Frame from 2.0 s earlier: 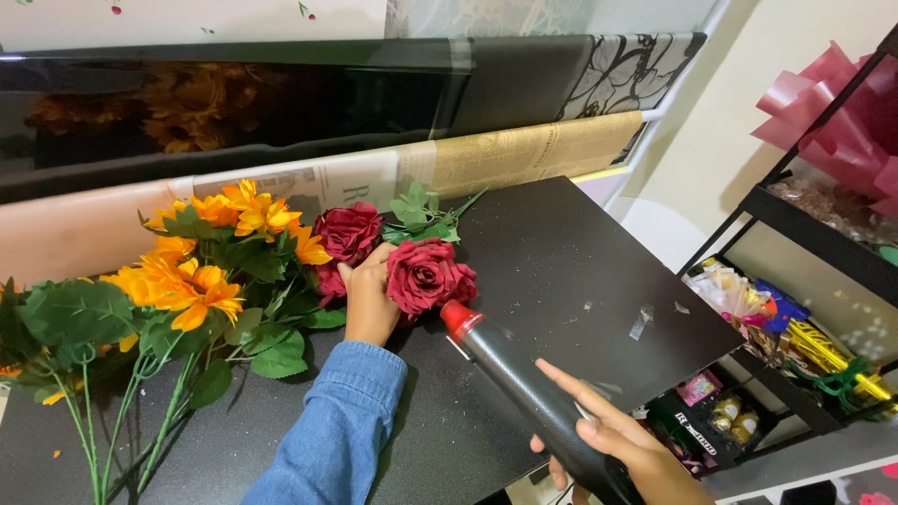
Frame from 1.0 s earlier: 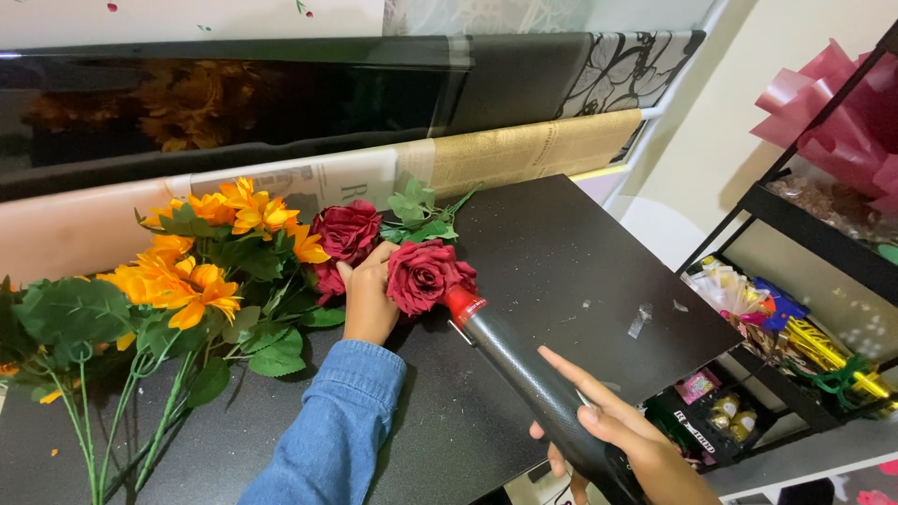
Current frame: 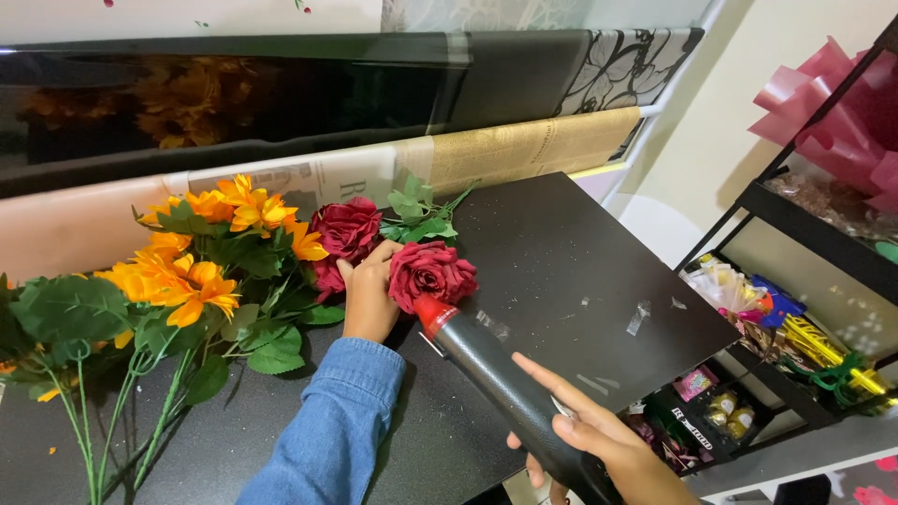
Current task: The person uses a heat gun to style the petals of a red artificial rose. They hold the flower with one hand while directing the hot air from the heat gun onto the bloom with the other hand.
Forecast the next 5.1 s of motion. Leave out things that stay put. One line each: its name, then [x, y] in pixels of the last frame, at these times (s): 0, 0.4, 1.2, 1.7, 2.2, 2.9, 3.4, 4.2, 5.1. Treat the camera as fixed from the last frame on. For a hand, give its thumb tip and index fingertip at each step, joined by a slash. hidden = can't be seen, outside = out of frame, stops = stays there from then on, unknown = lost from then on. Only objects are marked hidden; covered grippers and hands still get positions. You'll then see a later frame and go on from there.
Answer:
black heat gun with red nozzle: [515, 400] [545, 391] [514, 400] [564, 385] [560, 377] [560, 379] [560, 387] [535, 404] [537, 399]
left hand: [413, 276]/[419, 282] [416, 277]/[422, 279] [414, 276]/[422, 282] [415, 280]/[425, 279] [415, 282]/[430, 272] [424, 274]/[442, 260] [418, 280]/[431, 274] [418, 275]/[427, 259] [414, 278]/[426, 257]
right hand: [556, 411]/[518, 359] [578, 402]/[544, 347] [559, 412]/[520, 356] [598, 393]/[563, 343] [597, 379]/[559, 332] [596, 380]/[558, 334] [595, 386]/[560, 341] [578, 413]/[539, 361] [581, 409]/[541, 353]

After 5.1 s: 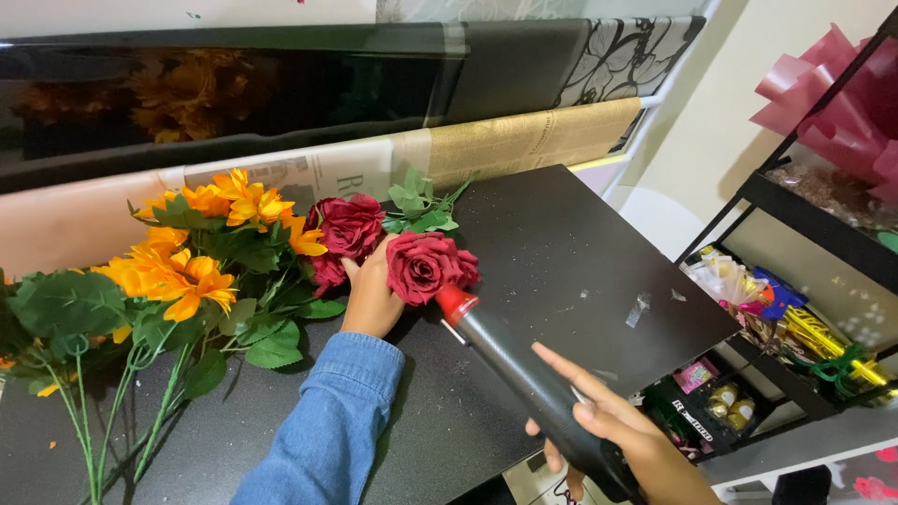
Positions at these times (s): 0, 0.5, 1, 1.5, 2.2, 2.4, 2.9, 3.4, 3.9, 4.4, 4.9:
black heat gun with red nozzle: [535, 391] [550, 387] [529, 401] [530, 402] [524, 402] [530, 402] [528, 394] [530, 396] [517, 402] [501, 411] [513, 412]
left hand: [412, 271]/[424, 251] [412, 273]/[424, 250] [408, 276]/[422, 250] [403, 278]/[420, 249] [400, 261]/[416, 259] [400, 257]/[416, 261] [403, 253]/[418, 264] [408, 254]/[419, 268] [404, 257]/[416, 273] [406, 254]/[418, 263] [407, 255]/[419, 257]
right hand: [579, 401]/[539, 346] [587, 397]/[550, 343] [573, 410]/[535, 361] [574, 412]/[536, 363] [570, 419]/[530, 365] [573, 418]/[537, 364] [570, 412]/[535, 355] [568, 415]/[535, 357] [557, 422]/[520, 364] [547, 435]/[508, 376] [561, 433]/[523, 377]

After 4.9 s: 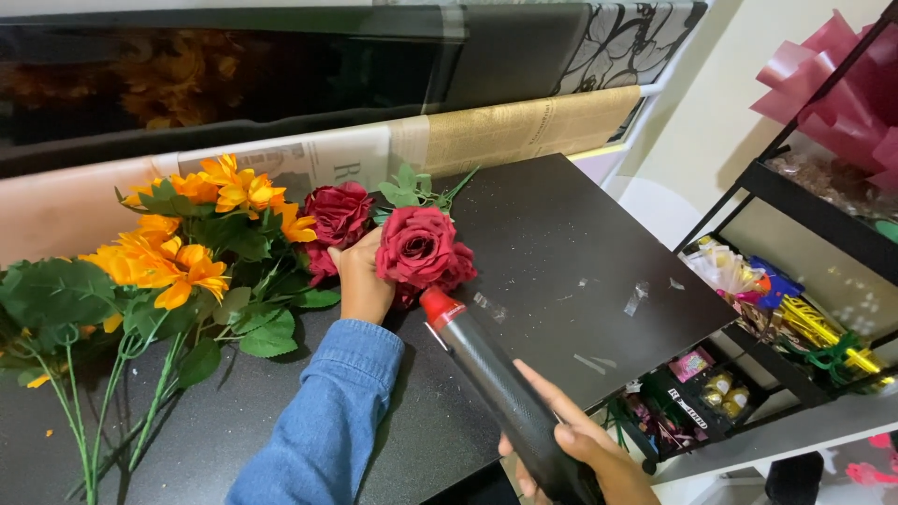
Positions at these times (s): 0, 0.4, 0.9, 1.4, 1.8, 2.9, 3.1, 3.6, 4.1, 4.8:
black heat gun with red nozzle: [511, 400] [541, 380] [536, 380] [537, 378] [537, 378] [524, 377] [529, 378] [534, 380] [548, 371] [546, 382]
right hand: [559, 419]/[521, 365] [582, 400]/[545, 340] [577, 396]/[542, 340] [580, 394]/[544, 337] [582, 393]/[546, 338] [565, 391]/[530, 337] [571, 392]/[534, 336] [575, 394]/[539, 338] [586, 389]/[550, 331] [589, 399]/[551, 339]

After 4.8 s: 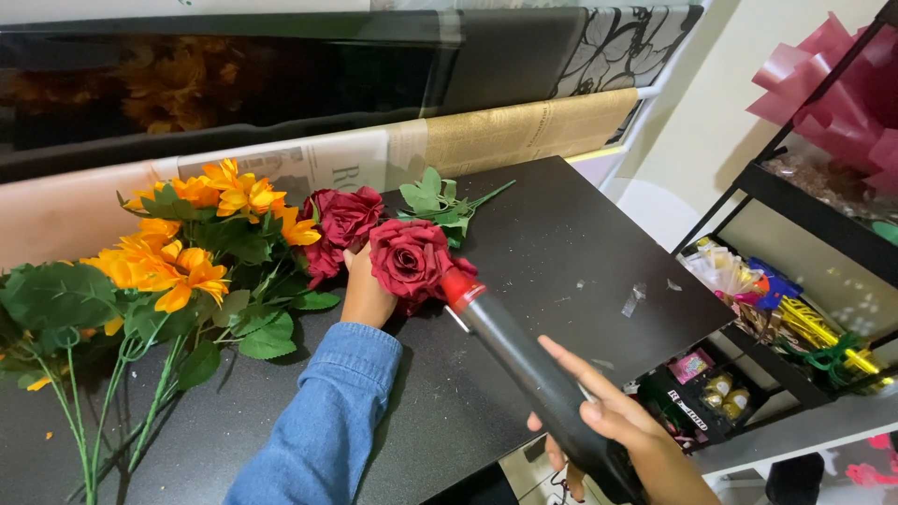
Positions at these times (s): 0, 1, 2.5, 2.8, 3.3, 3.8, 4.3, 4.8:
black heat gun with red nozzle: [542, 383] [526, 396] [526, 397] [524, 400] [526, 401] [520, 402] [525, 403] [536, 396]
right hand: [584, 400]/[547, 340] [568, 409]/[530, 357] [573, 431]/[531, 353] [568, 432]/[529, 351] [573, 436]/[528, 356] [566, 434]/[524, 361] [571, 431]/[528, 359] [581, 426]/[541, 353]

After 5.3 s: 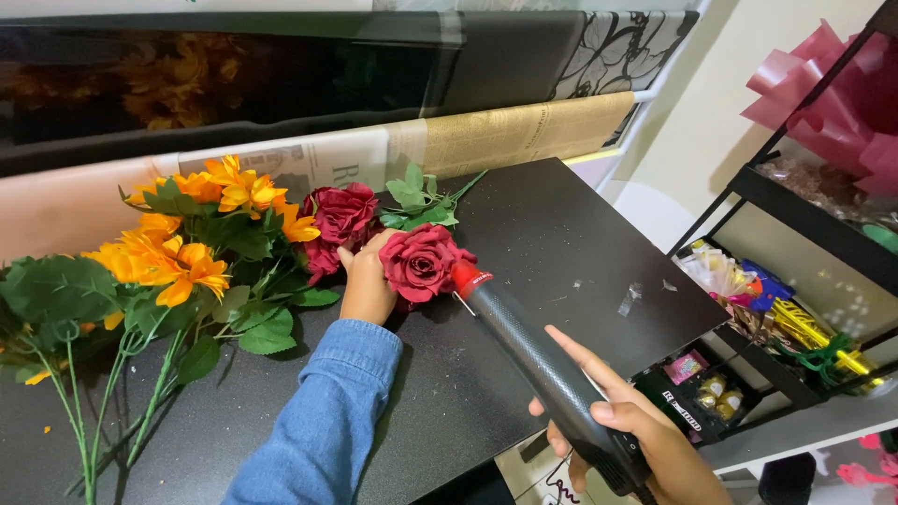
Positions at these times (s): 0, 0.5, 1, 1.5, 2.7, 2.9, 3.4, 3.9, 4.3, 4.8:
black heat gun with red nozzle: [549, 375] [541, 385] [526, 395] [527, 397] [552, 378] [554, 373] [556, 364] [552, 364] [545, 366] [530, 382]
left hand: [405, 261]/[415, 254] [402, 263]/[415, 250] [400, 263]/[414, 247] [402, 263]/[414, 247] [402, 263]/[414, 255] [405, 263]/[418, 256] [413, 268]/[423, 256] [418, 269]/[431, 257] stops
right hand: [590, 405]/[547, 332] [585, 411]/[543, 345] [573, 424]/[531, 355] [572, 425]/[530, 354] [597, 408]/[551, 335] [600, 401]/[553, 329] [603, 391]/[554, 321] [600, 389]/[550, 322] [592, 388]/[543, 321] [575, 406]/[526, 335]

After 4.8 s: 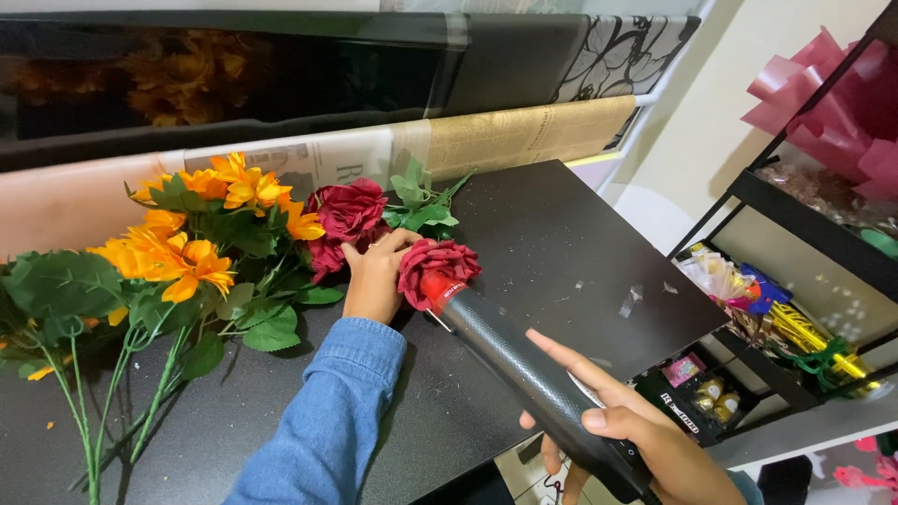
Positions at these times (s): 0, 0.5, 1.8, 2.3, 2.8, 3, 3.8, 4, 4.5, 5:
black heat gun with red nozzle: [535, 382] [532, 385] [531, 399] [538, 390] [548, 389] [545, 392] [539, 396] [557, 389] [543, 391] [539, 391]
left hand: [422, 273]/[436, 257] [422, 269]/[434, 255] [397, 271]/[417, 261] [401, 266]/[410, 265] [405, 268]/[410, 262] [392, 272]/[407, 251] [389, 263]/[406, 254] [384, 266]/[408, 250] [391, 263]/[410, 254] [399, 257]/[413, 255]
right hand: [580, 405]/[530, 335] [578, 409]/[526, 342] [582, 424]/[532, 357] [586, 419]/[539, 349] [593, 414]/[545, 344] [596, 418]/[547, 347] [587, 423]/[540, 353] [604, 415]/[556, 345] [592, 417]/[541, 347] [586, 414]/[540, 347]

